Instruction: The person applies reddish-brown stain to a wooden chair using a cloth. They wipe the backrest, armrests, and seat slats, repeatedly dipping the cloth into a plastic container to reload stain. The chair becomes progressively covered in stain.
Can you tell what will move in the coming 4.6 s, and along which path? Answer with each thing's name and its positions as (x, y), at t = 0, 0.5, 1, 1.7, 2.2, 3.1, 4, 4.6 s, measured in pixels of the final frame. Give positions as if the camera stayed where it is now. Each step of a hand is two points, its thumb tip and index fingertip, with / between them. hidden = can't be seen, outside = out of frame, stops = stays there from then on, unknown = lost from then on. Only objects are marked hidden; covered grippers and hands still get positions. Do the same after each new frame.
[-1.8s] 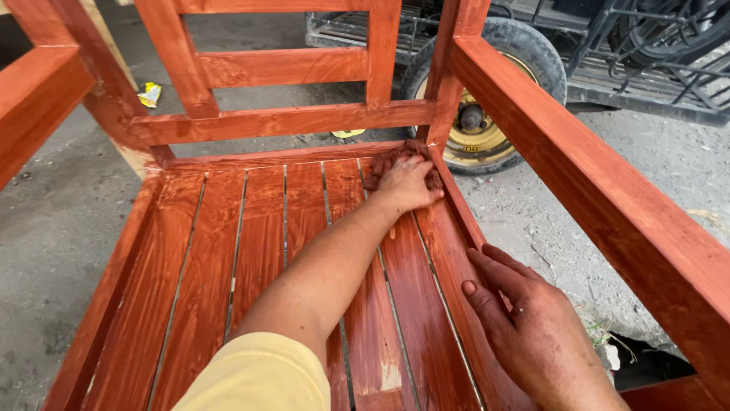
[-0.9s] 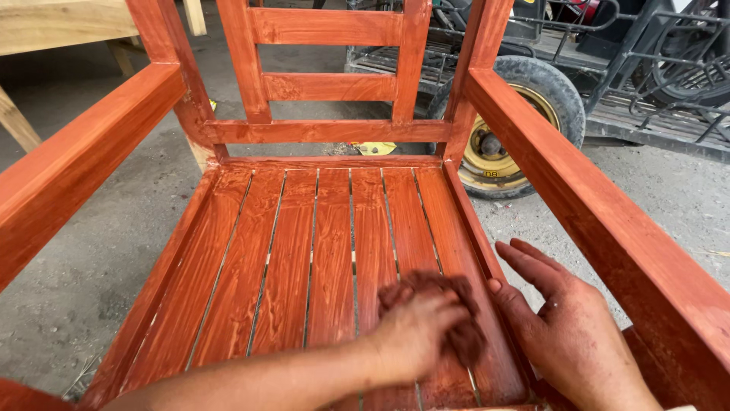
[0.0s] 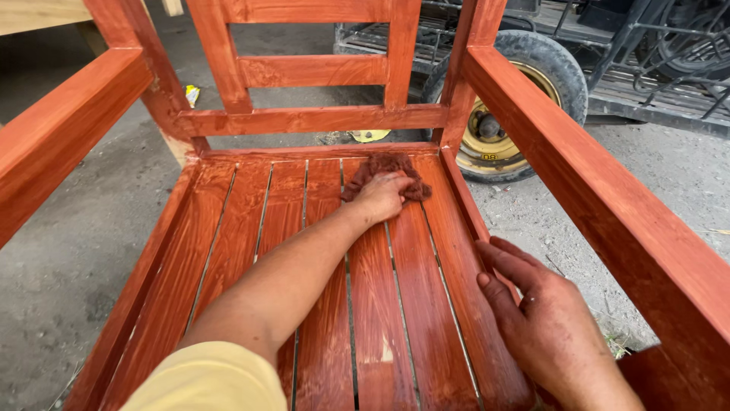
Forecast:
reddish-brown stained cloth: (386, 178) (400, 312) (368, 251) (358, 176) (367, 301) (341, 199) (321, 259) (301, 279)
left hand: (405, 199)/(415, 178) (410, 377)/(435, 349) (383, 273)/(384, 232) (372, 183)/(372, 166) (357, 351)/(399, 324) (350, 202)/(353, 181) (307, 292)/(334, 270) (287, 285)/(304, 253)
right hand: (479, 273)/(480, 242) (501, 291)/(499, 251) (457, 292)/(458, 250) (453, 292)/(455, 257) (444, 294)/(442, 249) (445, 299)/(445, 261) (401, 309)/(395, 271) (385, 333)/(382, 295)

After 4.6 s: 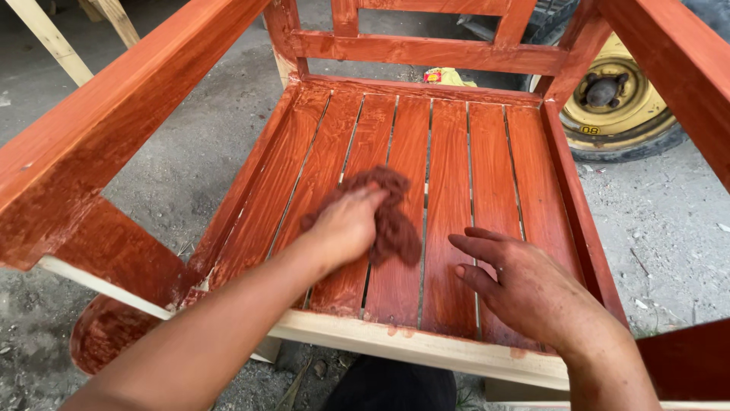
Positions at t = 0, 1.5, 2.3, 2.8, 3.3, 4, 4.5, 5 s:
reddish-brown stained cloth: (374, 212) (332, 255) (365, 118) (349, 162) (282, 249) (324, 116) (323, 119) (279, 241)
left hand: (362, 214)/(380, 189) (295, 295)/(330, 264) (373, 100)/(370, 103) (318, 179)/(336, 167) (272, 275)/(281, 246) (339, 105)/(318, 96) (316, 126)/(319, 126) (249, 258)/(262, 249)
right hand: (456, 267)/(456, 235) (453, 289)/(451, 245) (472, 294)/(467, 258) (465, 292)/(459, 250) (452, 297)/(446, 253) (451, 302)/(444, 263) (454, 297)/(444, 255) (464, 317)/(452, 266)

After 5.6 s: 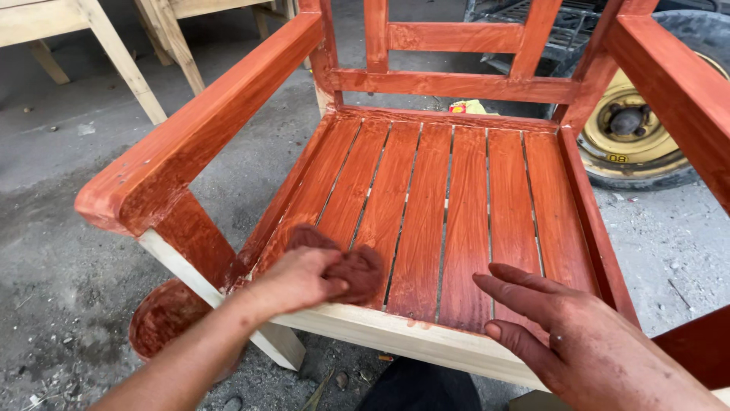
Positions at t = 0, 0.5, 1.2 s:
reddish-brown stained cloth: (340, 265) (471, 294) (391, 294)
left hand: (349, 289)/(343, 263) (543, 351)/(557, 344) (374, 309)/(372, 287)
right hand: (496, 335)/(487, 284) (536, 331)/(522, 284) (527, 321)/(523, 275)

